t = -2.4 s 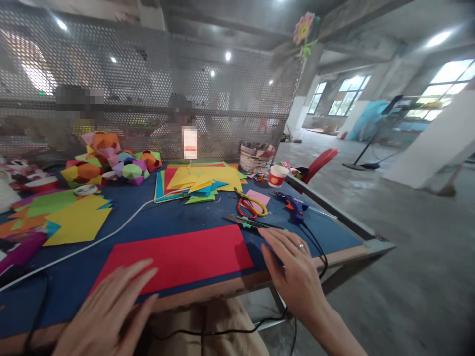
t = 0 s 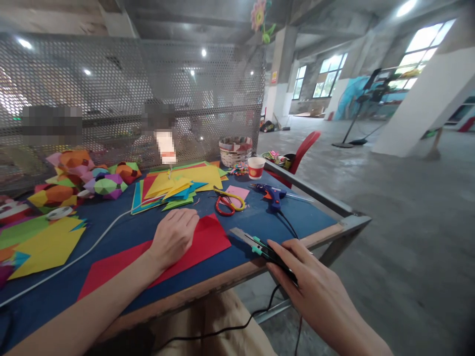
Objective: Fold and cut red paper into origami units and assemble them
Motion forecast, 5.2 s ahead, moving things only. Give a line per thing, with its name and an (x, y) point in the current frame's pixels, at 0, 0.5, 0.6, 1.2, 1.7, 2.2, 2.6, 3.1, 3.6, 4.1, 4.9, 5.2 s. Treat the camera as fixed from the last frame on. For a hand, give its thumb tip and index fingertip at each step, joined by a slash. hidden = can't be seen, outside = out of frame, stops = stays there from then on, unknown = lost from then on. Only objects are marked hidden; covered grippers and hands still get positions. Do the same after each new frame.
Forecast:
black and green utility knife: (267, 252) (268, 257) (268, 259) (264, 268) (262, 268) (257, 274) (251, 278) (239, 282) (231, 287) (233, 284) (236, 278) (235, 279)
red paper sheet: (163, 256) (168, 257) (169, 257) (157, 251) (158, 252) (158, 252) (158, 252) (158, 252) (158, 252) (158, 252) (159, 259) (158, 264)
left hand: (193, 223)/(201, 223) (202, 220)/(204, 224) (200, 217)/(202, 221) (202, 220)/(203, 223) (213, 254)/(231, 242) unknown
right hand: (273, 261)/(268, 243) (273, 263)/(265, 248) (272, 266)/(264, 249) (271, 279)/(257, 259) (269, 281)/(255, 261) (263, 286)/(251, 266) (258, 288)/(246, 272) (247, 295)/(236, 278) (238, 299)/(229, 280) (241, 296)/(231, 275) (244, 289)/(235, 268) (245, 288)/(236, 267)

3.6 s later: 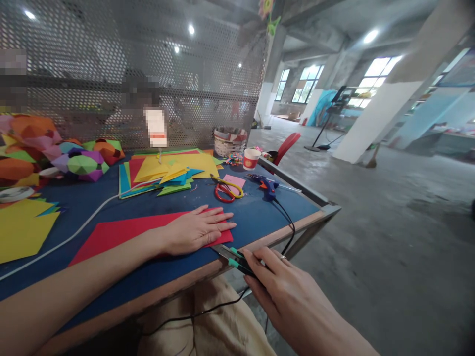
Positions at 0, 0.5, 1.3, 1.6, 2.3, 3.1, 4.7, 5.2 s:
red paper sheet: (156, 238) (156, 238) (160, 244) stops
left hand: (222, 235)/(236, 228) (199, 220)/(202, 197) (169, 231)/(157, 221) (185, 211)/(181, 207) (169, 181)/(170, 186) (200, 200)/(198, 193) (162, 319)/(193, 314) (204, 242)/(225, 232)
right hand: (249, 274)/(238, 259) (252, 272)/(240, 255) (255, 265)/(244, 248) (256, 264)/(245, 248) (258, 261)/(245, 246) (256, 262)/(244, 247) (256, 266)/(245, 250) (252, 269)/(244, 255)

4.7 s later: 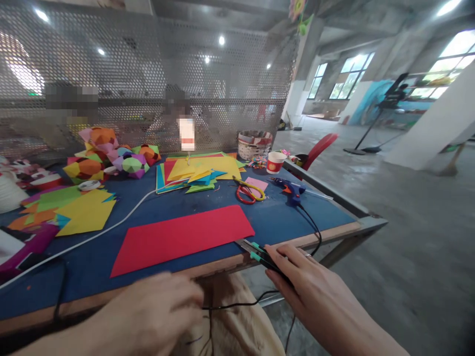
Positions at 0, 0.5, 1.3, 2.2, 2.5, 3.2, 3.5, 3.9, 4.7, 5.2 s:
black and green utility knife: (266, 258) (265, 258) (257, 267) (237, 273) (232, 274) (226, 280) (221, 280) (212, 279) (201, 281) (197, 282)
left hand: (186, 294)/(212, 297) (224, 238)/(244, 231) stops
right hand: (273, 266)/(263, 250) (270, 270)/(262, 254) (261, 282)/(255, 262) (244, 288)/(238, 263) (239, 290)/(234, 265) (229, 295)/(225, 269) (225, 296)/(221, 267) (219, 297)/(215, 269) (206, 297)/(206, 271) (201, 300)/(200, 271)

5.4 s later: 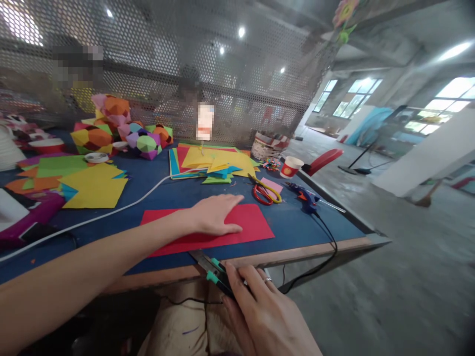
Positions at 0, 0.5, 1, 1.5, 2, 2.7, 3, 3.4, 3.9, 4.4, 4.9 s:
black and green utility knife: (222, 277) (231, 274) (252, 267) (252, 268) (251, 273) (246, 280) (242, 280) (235, 281) (231, 283) (228, 286) (226, 289)
red paper sheet: (208, 229) (210, 230) (221, 225) stops
left hand: (241, 232)/(245, 200) (231, 210)/(221, 210) (237, 217)/(245, 200) (229, 239)/(243, 227) stops
right hand: (230, 295)/(224, 264) (241, 292)/(233, 263) (263, 279)/(252, 257) (264, 282)/(252, 258) (262, 286)/(249, 263) (257, 294)/(245, 268) (254, 297)/(241, 271) (248, 301)/(237, 270) (242, 300)/(231, 271) (240, 303)/(230, 273) (236, 305)/(226, 275)

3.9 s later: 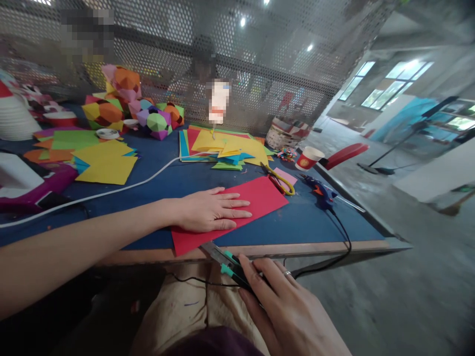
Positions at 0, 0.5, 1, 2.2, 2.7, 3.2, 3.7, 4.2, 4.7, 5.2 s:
black and green utility knife: (236, 270) (233, 272) (230, 274) (229, 269) (231, 268) (239, 255) (238, 256) (233, 260) (225, 268) (315, 227)
red paper sheet: (229, 212) (229, 212) (229, 212) (229, 212) (231, 207) (237, 198) stops
left hand: (236, 226)/(252, 217) (236, 226)/(253, 217) (235, 226)/(252, 218) (228, 220)/(225, 188) (226, 198)/(228, 183) (233, 208)/(248, 193) (231, 219)/(245, 209) (230, 220)/(245, 210) (229, 221)/(246, 211) (229, 202)/(224, 174)
right hand: (246, 287)/(236, 257) (244, 290)/(234, 260) (240, 291)/(231, 261) (241, 283)/(232, 254) (243, 282)/(234, 252) (251, 267)/(242, 242) (246, 271)/(240, 254) (240, 274)/(232, 253) (237, 285)/(224, 256) (320, 238)/(315, 220)

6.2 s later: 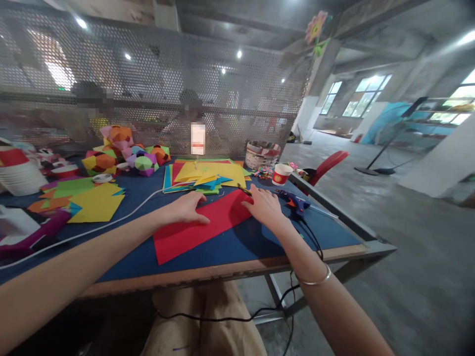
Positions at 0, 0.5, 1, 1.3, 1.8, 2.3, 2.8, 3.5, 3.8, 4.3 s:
red paper sheet: (206, 223) (188, 229) (177, 236) (178, 236) (179, 235) (175, 229) (176, 233) (191, 222) stops
red paper sheet: hidden hidden hidden hidden hidden hidden hidden (183, 243) (180, 242) (144, 281)
left hand: (209, 222)/(208, 204) (189, 225)/(187, 207) (170, 254)/(171, 230) (177, 279)/(188, 257) (193, 286)/(198, 263) (197, 271)/(187, 249) (140, 247)/(138, 241) (162, 226)/(164, 224) (164, 228)/(170, 218) (109, 256)/(90, 254)
right hand: (245, 200)/(250, 190) (244, 207)/(241, 196) (229, 252)/(225, 226) (227, 265)/(219, 235) (226, 262)/(219, 234) (221, 248)/(220, 233) (217, 255)/(221, 235) (226, 234)/(234, 224) (228, 231)/(233, 218) (231, 232)/(234, 222)

